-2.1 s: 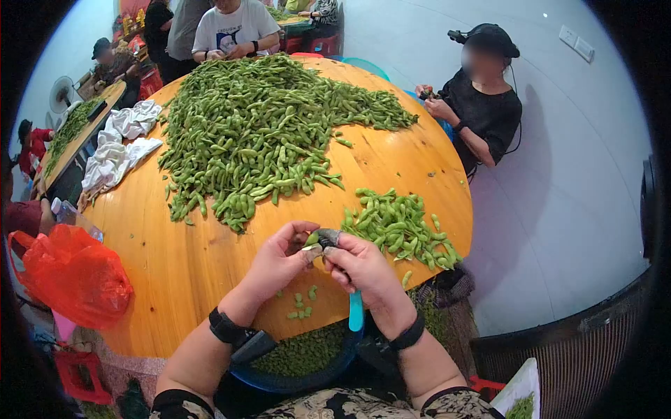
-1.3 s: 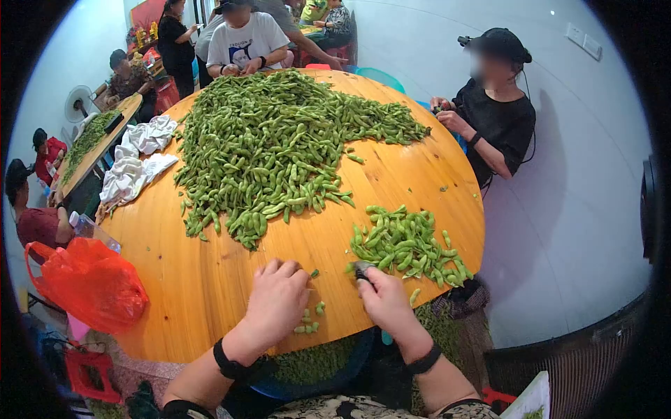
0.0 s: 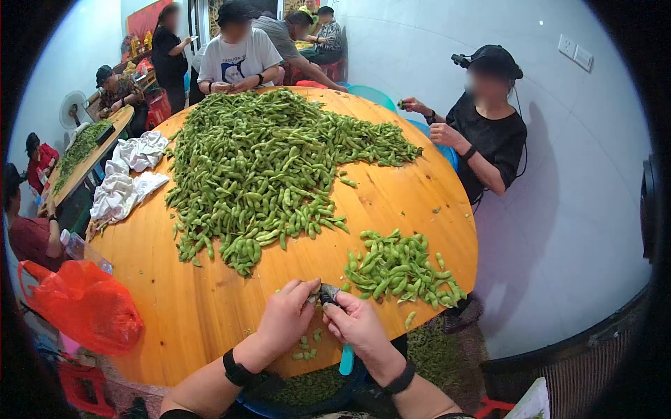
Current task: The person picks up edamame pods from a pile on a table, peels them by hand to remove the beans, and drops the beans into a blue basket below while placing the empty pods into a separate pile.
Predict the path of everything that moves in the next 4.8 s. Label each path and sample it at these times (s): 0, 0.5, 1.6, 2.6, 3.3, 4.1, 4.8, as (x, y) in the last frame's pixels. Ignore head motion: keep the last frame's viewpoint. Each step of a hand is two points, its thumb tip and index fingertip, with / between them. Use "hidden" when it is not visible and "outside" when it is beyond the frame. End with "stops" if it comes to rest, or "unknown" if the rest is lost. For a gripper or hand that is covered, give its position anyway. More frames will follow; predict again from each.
teal-handled peeling tool: (347, 354) (345, 355) (348, 346) (354, 359) (400, 342) (371, 348) (343, 360)
green edamame pod: hidden hidden hidden hidden hidden (328, 276) (315, 295)
left hand: (311, 302)/(317, 283) (314, 298)/(320, 285) (314, 288)/(312, 284) (302, 292)/(311, 287) (305, 280)/(308, 272) (323, 280)/(335, 273) (307, 298)/(321, 290)
right hand: (325, 305)/(318, 303) (329, 302)/(326, 304) (326, 295)/(319, 283) (334, 308)/(326, 300) (395, 292)/(388, 290) (347, 299)/(341, 302) (325, 310)/(317, 305)

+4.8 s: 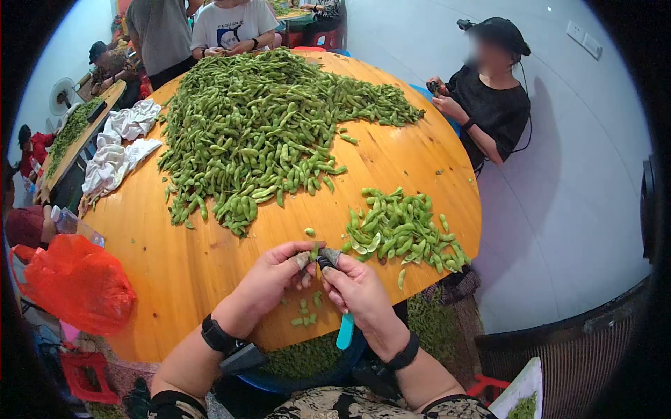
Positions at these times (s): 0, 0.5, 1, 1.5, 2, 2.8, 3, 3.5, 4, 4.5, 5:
teal-handled peeling tool: (346, 326) (354, 330) (365, 331) (394, 315) (362, 318) (348, 324) (354, 322) (346, 323) (370, 308) (394, 310) (396, 311)
green edamame pod: (315, 253) (319, 258) (326, 263) hidden hidden hidden hidden hidden hidden hidden hidden
green edamame pod: hidden hidden hidden hidden (317, 252) (313, 257) (312, 256) (311, 251) (349, 233) hidden hidden
left hand: (306, 256)/(321, 248) (305, 275)/(319, 245) (301, 269)/(307, 261) (277, 197)/(273, 190) (309, 263)/(317, 243) (309, 266)/(312, 251) (305, 257)/(316, 250) (307, 255)/(315, 244) (307, 262)/(308, 242) (232, 239)/(223, 236) (291, 271)/(288, 266)
right hand: (326, 270)/(317, 264) (327, 277)/(320, 274) (338, 275)/(331, 268) (372, 265)/(364, 263) (332, 268)/(325, 271) (325, 269)/(319, 268) (330, 267)/(321, 261) (324, 266)/(316, 262) (364, 247)/(359, 235) (390, 254)/(389, 260) (390, 255)/(387, 260)

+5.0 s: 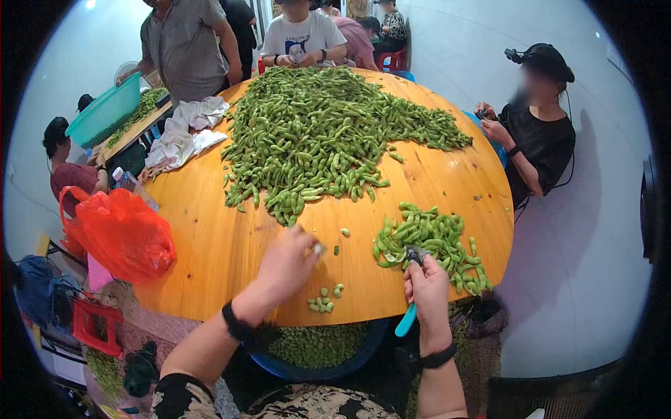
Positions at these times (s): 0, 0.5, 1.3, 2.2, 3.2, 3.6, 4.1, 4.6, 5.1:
teal-handled peeling tool: (407, 317) (405, 319) (364, 314) (366, 310) (356, 315) (360, 327) (408, 315) stops
green edamame pod: hidden (315, 212) (346, 244) (341, 243) (337, 245) (338, 257) hidden hidden hidden
shelled green bean: (345, 233) (345, 233) (345, 233) (345, 233) (345, 233) (345, 233) (345, 233) (363, 240) (343, 253)
left hand: (319, 259)/(318, 254) (302, 218)/(299, 213) (339, 256)/(346, 239) (335, 240)/(345, 238) (328, 243)/(344, 243) (328, 254)/(341, 253) (320, 260)/(326, 259) (355, 228)/(355, 227) (334, 289)/(338, 284)
right hand: (411, 263)/(408, 268) (402, 266)/(396, 255) (353, 261)/(348, 264) (356, 255)/(349, 248) (347, 259)/(343, 257) (352, 269)/(346, 270) (416, 262)/(413, 260) stops

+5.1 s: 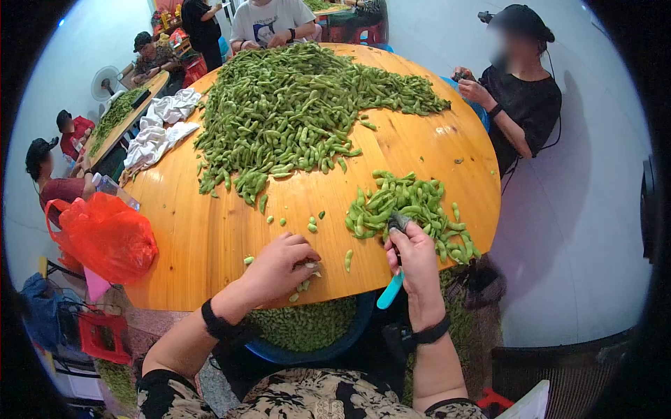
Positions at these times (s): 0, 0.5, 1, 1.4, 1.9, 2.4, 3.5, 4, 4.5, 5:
teal-handled peeling tool: (391, 288) (391, 288) (390, 288) (390, 289) (391, 288) (390, 290) (364, 293) (344, 288) (342, 290) (344, 284)
green edamame pod: hidden hidden hidden hidden hidden hidden (298, 210) (317, 220) stops
left hand: (307, 266)/(311, 260) (308, 266)/(311, 261) (282, 240)/(289, 229) (216, 263)/(222, 252) (314, 299)/(322, 276) (296, 342)/(304, 328) (294, 213)/(293, 203) (314, 230)/(322, 211) (314, 229)/(321, 211) (310, 220)/(321, 212)
right hand: (393, 230)/(391, 232) (393, 230)/(390, 234) (392, 230)/(390, 236) (392, 231)/(390, 237) (395, 231)/(391, 237) (391, 233)/(387, 242) (348, 238)/(342, 229) (323, 234)/(319, 234) (323, 234)/(319, 234) (328, 229)/(323, 227)

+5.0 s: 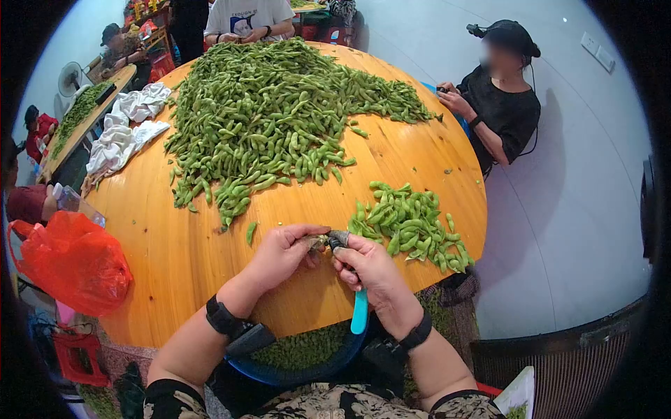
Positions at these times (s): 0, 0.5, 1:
teal-handled peeling tool: (360, 307) (355, 314) (356, 333)
green edamame pod: (322, 241) (321, 240) (314, 262)
left hand: (315, 240)/(326, 230) (321, 240)/(326, 228) (304, 264)/(317, 254)
right hand: (337, 250)/(332, 248) (331, 253)/(323, 247) (328, 278)/(320, 273)

